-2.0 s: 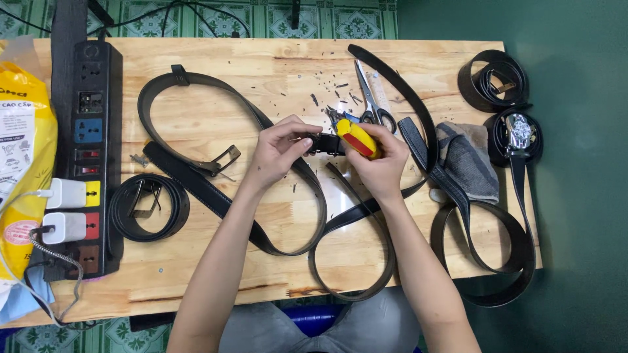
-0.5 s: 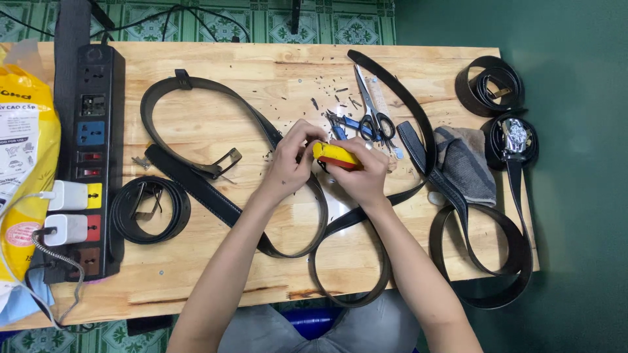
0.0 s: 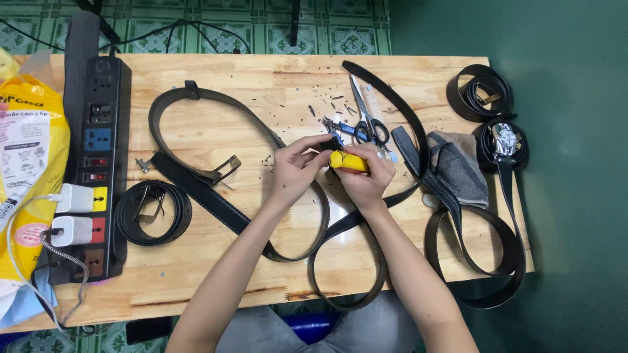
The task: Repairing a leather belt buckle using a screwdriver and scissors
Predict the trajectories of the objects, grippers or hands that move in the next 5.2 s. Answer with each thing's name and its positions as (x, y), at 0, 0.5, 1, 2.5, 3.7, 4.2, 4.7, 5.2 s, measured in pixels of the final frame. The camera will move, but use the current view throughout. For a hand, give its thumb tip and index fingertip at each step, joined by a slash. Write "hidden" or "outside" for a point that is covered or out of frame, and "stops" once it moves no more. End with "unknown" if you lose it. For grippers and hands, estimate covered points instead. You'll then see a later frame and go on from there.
black and silver belt buckle: (330, 145) (320, 161) (312, 166) (313, 152) (295, 142) (293, 143) (292, 144) (289, 147)
yellow and red screwdriver: (348, 163) (336, 184) (332, 189) (356, 144) (331, 140) (332, 142) (337, 147) (325, 148)
left hand: (331, 151)/(329, 135) (326, 168)/(324, 150) (322, 175)/(319, 162) (309, 154)/(304, 148) (303, 146)/(296, 140) stops
right hand: (334, 153)/(343, 150) (327, 165)/(330, 166) (322, 172)/(324, 170) (329, 160)/(337, 138) (335, 151)/(336, 132) (338, 155)/(341, 134) (332, 161)/(334, 141) (336, 161)/(337, 141)

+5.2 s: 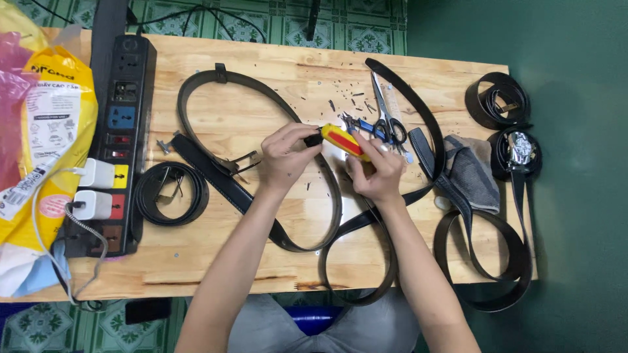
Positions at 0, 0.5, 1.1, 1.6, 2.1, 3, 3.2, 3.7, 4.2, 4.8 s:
black and silver belt buckle: (314, 139) (329, 130) (344, 148) (349, 148) (350, 149) (345, 146) (344, 144) (347, 146) (342, 147) (340, 147)
yellow and red screwdriver: (346, 143) (361, 122) (367, 121) stops
black leather belt with pin buckle: (291, 115) (291, 115) (291, 115) (291, 115) (291, 115) (291, 115) (291, 115) (291, 115) (288, 116) (279, 126)
left hand: (325, 138)/(320, 134) (323, 135)/(320, 130) (337, 149)/(336, 145) (338, 154)/(337, 133) (341, 157)/(344, 131) (343, 151)/(339, 133) (346, 151)/(343, 135) (339, 149)/(338, 140) (310, 157)/(332, 130) (334, 156)/(337, 141)
right hand: (356, 156)/(360, 136) (367, 141)/(373, 121) (337, 159)/(350, 140) (343, 156)/(354, 137) (349, 158)/(355, 139) (349, 149)/(347, 143) (351, 143)/(351, 148) (345, 150)/(350, 142) (343, 151)/(346, 142) (354, 151)/(347, 145)

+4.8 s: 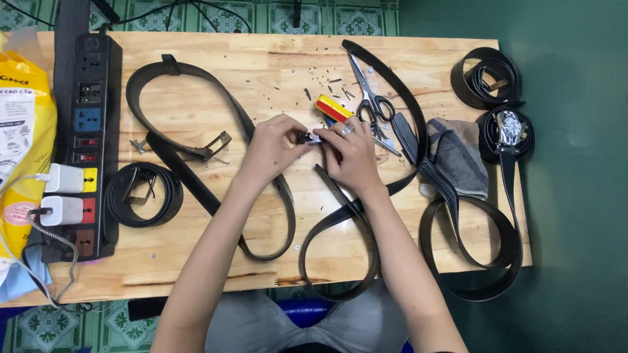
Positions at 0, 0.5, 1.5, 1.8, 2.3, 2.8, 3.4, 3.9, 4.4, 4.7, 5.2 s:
black-handled scissors: (369, 94) (369, 94) (369, 94) (369, 94) (369, 94) (369, 94) (369, 94) (369, 94) (369, 94) (361, 91) (349, 80)
right hand: (324, 142)/(316, 136) (318, 147)/(309, 139) (314, 151)/(310, 145) (313, 153)/(315, 149) (313, 155)/(313, 143) (312, 152)/(313, 140) (335, 147)/(328, 135) (392, 126)/(391, 115) (397, 128)/(387, 122) (385, 130)/(370, 120) (387, 127)/(372, 105)

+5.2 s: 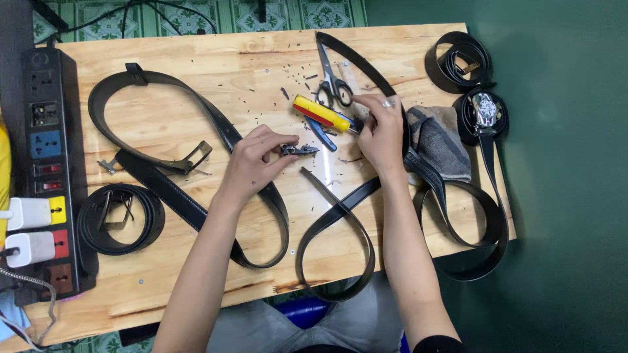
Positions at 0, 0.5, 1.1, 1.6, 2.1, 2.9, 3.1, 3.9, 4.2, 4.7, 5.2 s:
black and silver belt buckle: (298, 149) (299, 149) (297, 151) (293, 154) (293, 154) (291, 151) (287, 152) stops
right hand: (371, 121)/(354, 101) (353, 115)/(345, 95) (353, 106)/(345, 99) (346, 98)/(345, 98) (346, 94)/(345, 94) (302, 141)/(303, 140) (299, 150)/(300, 151) (298, 147)/(294, 145) (293, 151)/(292, 141) (291, 150)/(286, 143) (293, 147)/(284, 146)

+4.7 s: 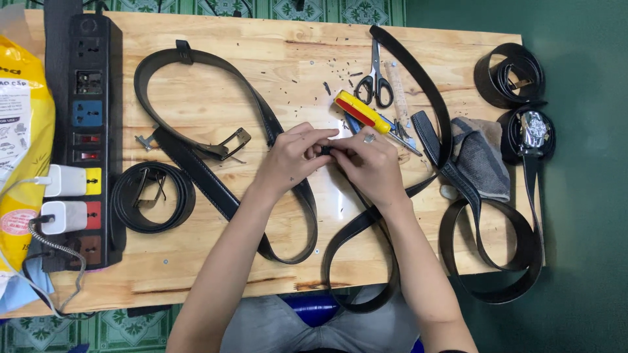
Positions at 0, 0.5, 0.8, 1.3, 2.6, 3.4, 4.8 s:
yellow and red screwdriver: (363, 112) (363, 112) (363, 112) (363, 112) (365, 107) (366, 163) (361, 132)
left hand: (328, 157)/(335, 135) (327, 156)/(336, 133) (325, 156)/(334, 133) (330, 158)/(335, 132) (332, 157)/(335, 123) (329, 157)/(333, 124) (330, 157)/(330, 117)
right hand: (333, 149)/(331, 141) (336, 146)/(329, 144) (338, 147)/(328, 146) (336, 144)/(334, 131) (376, 122)/(379, 104) (351, 148)/(351, 146) (384, 120)/(375, 124)

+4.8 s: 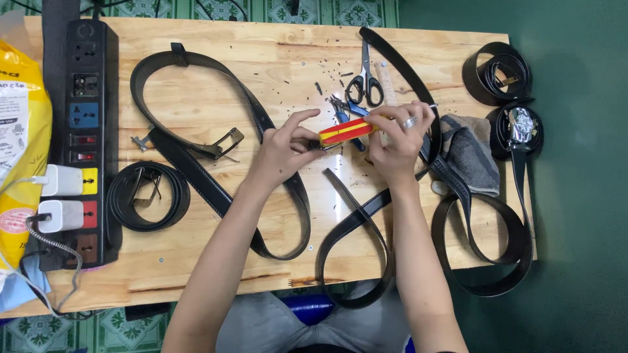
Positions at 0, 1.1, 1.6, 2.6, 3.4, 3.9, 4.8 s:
black and silver belt buckle: (317, 144) (327, 145) (327, 144) (316, 146) (318, 143) (326, 122) (325, 117)
yellow and red screwdriver: (350, 130) (375, 118) (389, 111) (336, 129) (368, 125) (360, 118) (359, 121)
left hand: (321, 154)/(320, 115) (321, 155)/(319, 115) (319, 155)/(318, 115) (321, 156)/(319, 114) (318, 152)/(314, 116) (311, 130)/(307, 115) (308, 125)/(305, 112)
right hand: (373, 119)/(363, 122) (397, 112)/(392, 108) (399, 119)/(416, 86) (326, 142)/(352, 119) (343, 133)/(369, 116) (354, 127)/(362, 107) (351, 124)/(350, 110)

